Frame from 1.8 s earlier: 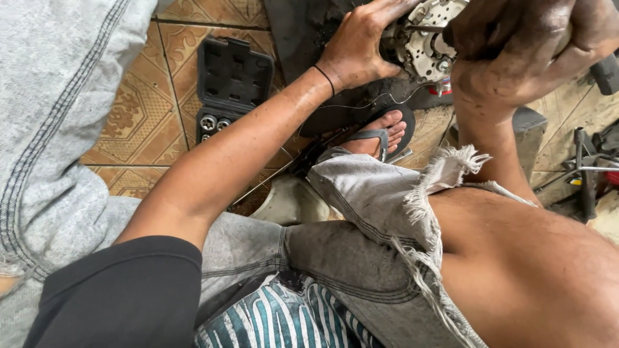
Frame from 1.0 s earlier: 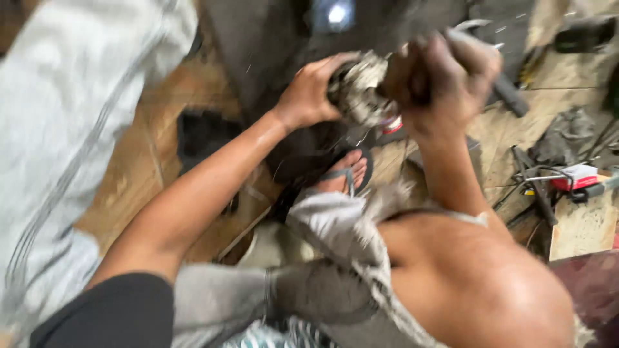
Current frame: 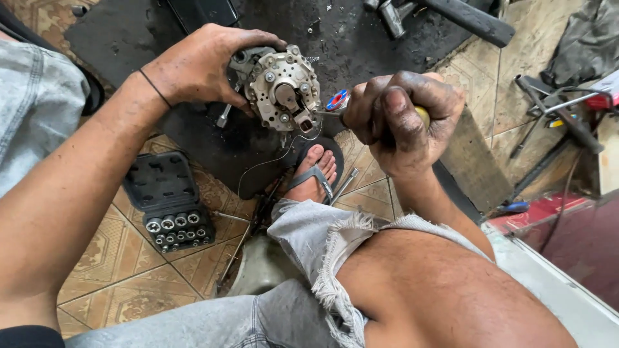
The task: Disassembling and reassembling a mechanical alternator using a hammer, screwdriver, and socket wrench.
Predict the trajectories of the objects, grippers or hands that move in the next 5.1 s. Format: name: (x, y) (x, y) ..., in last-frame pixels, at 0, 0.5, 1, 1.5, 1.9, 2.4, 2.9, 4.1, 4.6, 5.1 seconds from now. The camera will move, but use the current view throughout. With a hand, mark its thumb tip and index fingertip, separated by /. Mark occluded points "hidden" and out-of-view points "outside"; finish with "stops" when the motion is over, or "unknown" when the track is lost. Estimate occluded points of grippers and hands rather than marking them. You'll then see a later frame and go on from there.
silver alternator: (280, 88) (279, 89) (287, 78) (278, 78) (281, 83) (282, 79) (281, 77) (285, 84) (281, 80) (276, 76)
black and yellow screwdriver: (350, 115) (335, 117) (354, 107) (363, 85) (372, 80) (309, 100) (306, 103) (281, 132) (308, 123) (305, 110)
left hand: (241, 111)/(283, 43) (243, 114)/(278, 48) (255, 106)/(272, 34) (274, 117)/(255, 44) (273, 117)/(254, 48) (272, 119)/(254, 46) (274, 118)/(252, 46) (275, 123)/(260, 52) unknown
right hand: (397, 99)/(392, 133) (387, 103)/(393, 136) (416, 100)/(409, 118) (460, 52)/(452, 55) (488, 26)/(464, 51) (373, 80)/(376, 107) (366, 86)/(367, 121) (315, 141)/(345, 166) (366, 121)/(384, 136) (405, 100)/(374, 111)

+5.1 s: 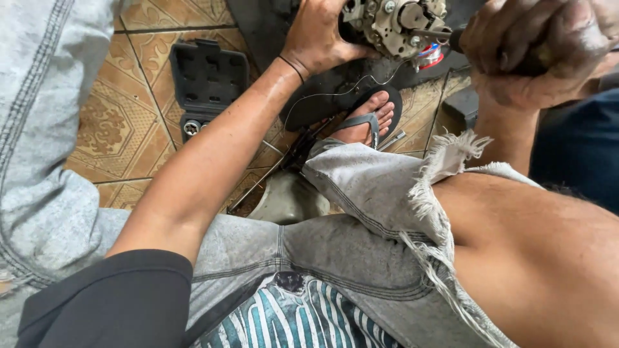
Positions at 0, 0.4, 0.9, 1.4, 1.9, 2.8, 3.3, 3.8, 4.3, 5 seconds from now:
silver alternator: (400, 15) (400, 10) (405, 16) (401, 17) (401, 19) outside (400, 1) (401, 22) stops
black and yellow screwdriver: (458, 40) (470, 24) (493, 56) (483, 54) (484, 51) (488, 41) (478, 41) (507, 19) (505, 21) (495, 18)
right hand: (604, 34)/(529, 55) (548, 24)/(523, 65) (595, 52)/(541, 97) (577, 51)/(532, 94) (593, 40)/(540, 86) (530, 84)/(506, 108) (542, 78)/(553, 83) (607, 13)/(553, 64) (610, 16)/(549, 65) (589, 1)/(585, 21)

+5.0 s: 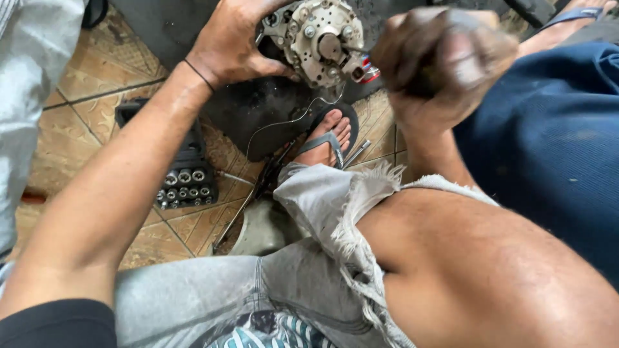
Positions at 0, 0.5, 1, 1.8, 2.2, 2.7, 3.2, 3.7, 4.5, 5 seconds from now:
silver alternator: (322, 43) (320, 43) (319, 43) (344, 59) (340, 57) (335, 62) (338, 56) (350, 58) (344, 36) (352, 46)
black and yellow screwdriver: (379, 55) (466, 47) (520, 42) (406, 39) (412, 47) stops
small black insulator bushing: hidden hidden hidden outside outside outside outside outside (364, 99) (393, 88)

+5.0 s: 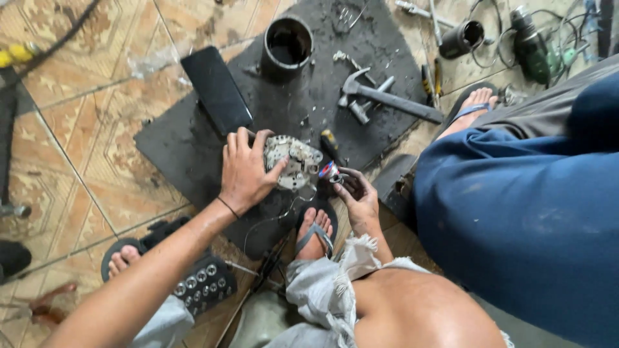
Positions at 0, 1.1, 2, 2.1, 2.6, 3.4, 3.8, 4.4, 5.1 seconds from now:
silver alternator: (290, 162) (272, 159) (272, 159) (272, 159) (272, 159) (272, 159) (307, 166) (287, 171) (287, 169)
black round alternator cover: hidden outside (300, 86) (328, 98) (377, 161) (340, 161) stops
small black insulator bushing: (336, 178) (207, 133) (244, 91) (257, 104) (326, 157) (319, 195) (325, 193) (313, 190) (312, 188)
left hand: (288, 162)/(274, 135) (226, 146)/(221, 131) (232, 96)/(257, 72) (251, 111)/(283, 77) (326, 166)/(336, 139) (320, 205)/(319, 183) (294, 177)/(293, 163) (284, 197)/(274, 148) (278, 195)/(273, 147)
right hand: (333, 187)/(340, 169) outside (309, 159)/(295, 3) (331, 173)/(339, 21) (353, 196)/(385, 124) (327, 202)/(331, 181) (323, 195)/(327, 185) (308, 193)/(315, 183) (308, 198)/(314, 181)

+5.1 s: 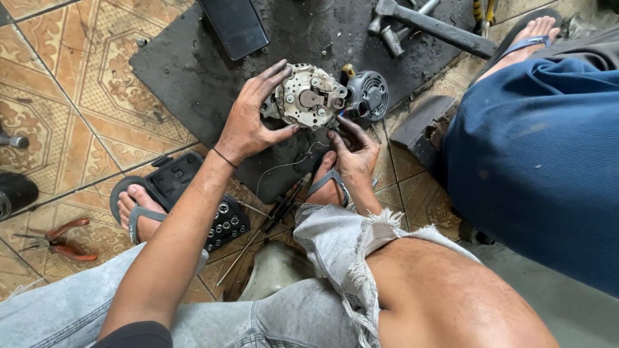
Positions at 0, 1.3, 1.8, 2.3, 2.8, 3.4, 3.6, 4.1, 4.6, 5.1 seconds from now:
silver alternator: (308, 97) (308, 100) (318, 107) (318, 107) (336, 112) (344, 103) (345, 105) (342, 107) (337, 108) (333, 108)
black round alternator cover: (368, 96) (368, 95) (388, 85) (320, 77) (323, 104) stops
left hand: (295, 131)/(292, 72) (285, 96)/(273, 56) (292, 82)/(293, 53) (313, 96)/(313, 59) (312, 148)/(335, 64) (300, 140)/(336, 68) (299, 139)/(341, 71) (296, 138)/(344, 72) (297, 137)/(344, 73) (308, 135)/(348, 75)
right hand: (328, 137)/(338, 118) (361, 90)/(389, 75) (373, 100)/(396, 48) (332, 132)/(324, 34) (346, 141)/(337, 61) (386, 122)/(394, 71) (366, 132)/(375, 89) (350, 133)/(354, 100) (335, 142)/(346, 118) (336, 138)/(342, 125)

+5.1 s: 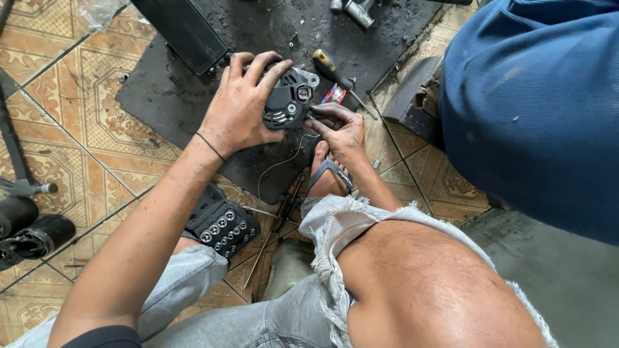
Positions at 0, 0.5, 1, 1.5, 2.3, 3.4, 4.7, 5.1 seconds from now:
silver alternator: (286, 99) (288, 96) (291, 97) (283, 100) (301, 86) (292, 93) stops
black round alternator cover: (282, 100) (283, 97) (286, 99) (306, 88) (297, 85) (291, 94) stops
left hand: (274, 131)/(289, 60) (271, 131)/(289, 58) (286, 133)/(289, 52) (328, 75)/(304, 43) (314, 75)/(295, 45) (273, 129)/(304, 61) (277, 128)/(310, 63) (279, 126)/(313, 59)

